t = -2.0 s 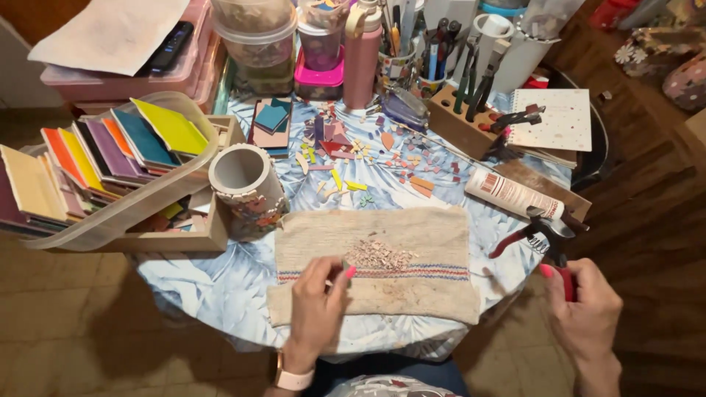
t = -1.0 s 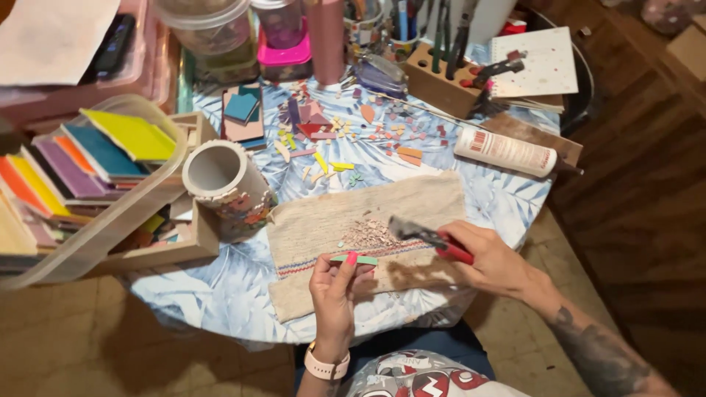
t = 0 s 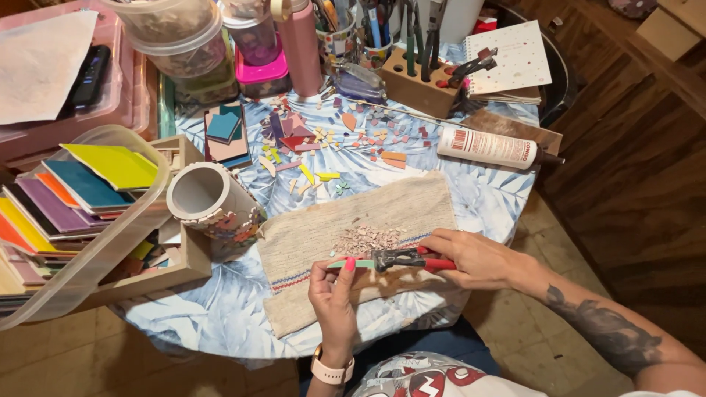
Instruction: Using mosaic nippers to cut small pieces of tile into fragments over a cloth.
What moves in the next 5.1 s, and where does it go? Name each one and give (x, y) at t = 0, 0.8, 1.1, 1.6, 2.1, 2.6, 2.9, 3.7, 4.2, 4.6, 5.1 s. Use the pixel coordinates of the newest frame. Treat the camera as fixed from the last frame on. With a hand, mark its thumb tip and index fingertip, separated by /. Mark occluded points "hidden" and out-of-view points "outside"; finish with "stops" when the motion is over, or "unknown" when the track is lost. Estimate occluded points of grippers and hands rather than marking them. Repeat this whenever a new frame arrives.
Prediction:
red-handled mosaic nippers: (410, 260) (414, 259) (417, 259) (423, 243) (425, 242) (419, 255) (421, 255) (417, 257) (409, 244) (403, 234) (433, 215)
light green tile strip: (353, 264) (358, 262) (361, 261) (364, 250) (374, 267) (376, 266) (377, 264) (374, 263) (360, 247) (349, 253) (319, 264)
left hand: (350, 265)/(345, 261) (356, 262)/(350, 263) (361, 263)/(354, 263) (367, 249)/(360, 251) (366, 265)/(374, 262) (367, 266)/(371, 257) (369, 266)/(372, 256) (366, 264)/(370, 256) (348, 249)/(360, 231) (339, 243)/(354, 233) (319, 276)/(306, 246)
right hand: (437, 271)/(422, 252) (439, 273)/(421, 250) (438, 272)/(422, 247) (454, 255)/(445, 246) (444, 258)/(435, 243) (441, 266)/(428, 253) (443, 267)/(426, 252) (441, 269)/(423, 253) (424, 252)/(434, 254) (426, 252)/(419, 238) (419, 246)/(423, 239)

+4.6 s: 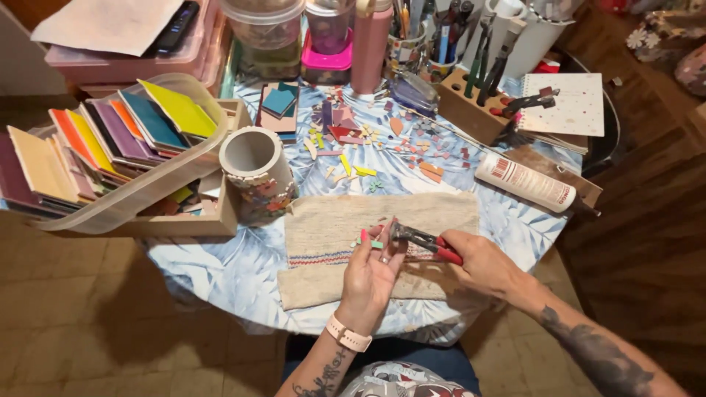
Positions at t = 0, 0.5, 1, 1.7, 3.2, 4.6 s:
red-handled mosaic nippers: (426, 241) (461, 230) (447, 240) (442, 240) (427, 229) (433, 265)
light green tile strip: (373, 244) (343, 246) (314, 249) stops
left hand: (364, 233)/(380, 228) (337, 259)/(332, 228) (412, 279)/(408, 277) (421, 262)/(421, 259) (399, 241)/(396, 260) (395, 249)/(388, 266)
right hand: (444, 264)/(440, 249) (440, 256)/(445, 250) (435, 262)/(434, 255) (428, 267)/(426, 256) (418, 260)/(415, 241) (450, 273)/(431, 256)

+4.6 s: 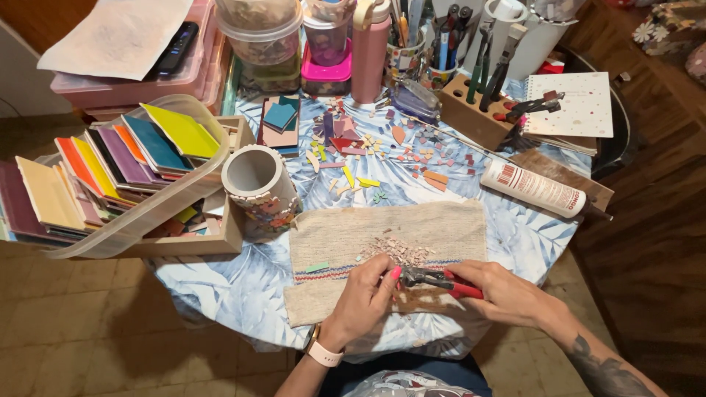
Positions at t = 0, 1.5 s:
right hand: (455, 290)/(436, 271) (474, 292)/(470, 290)

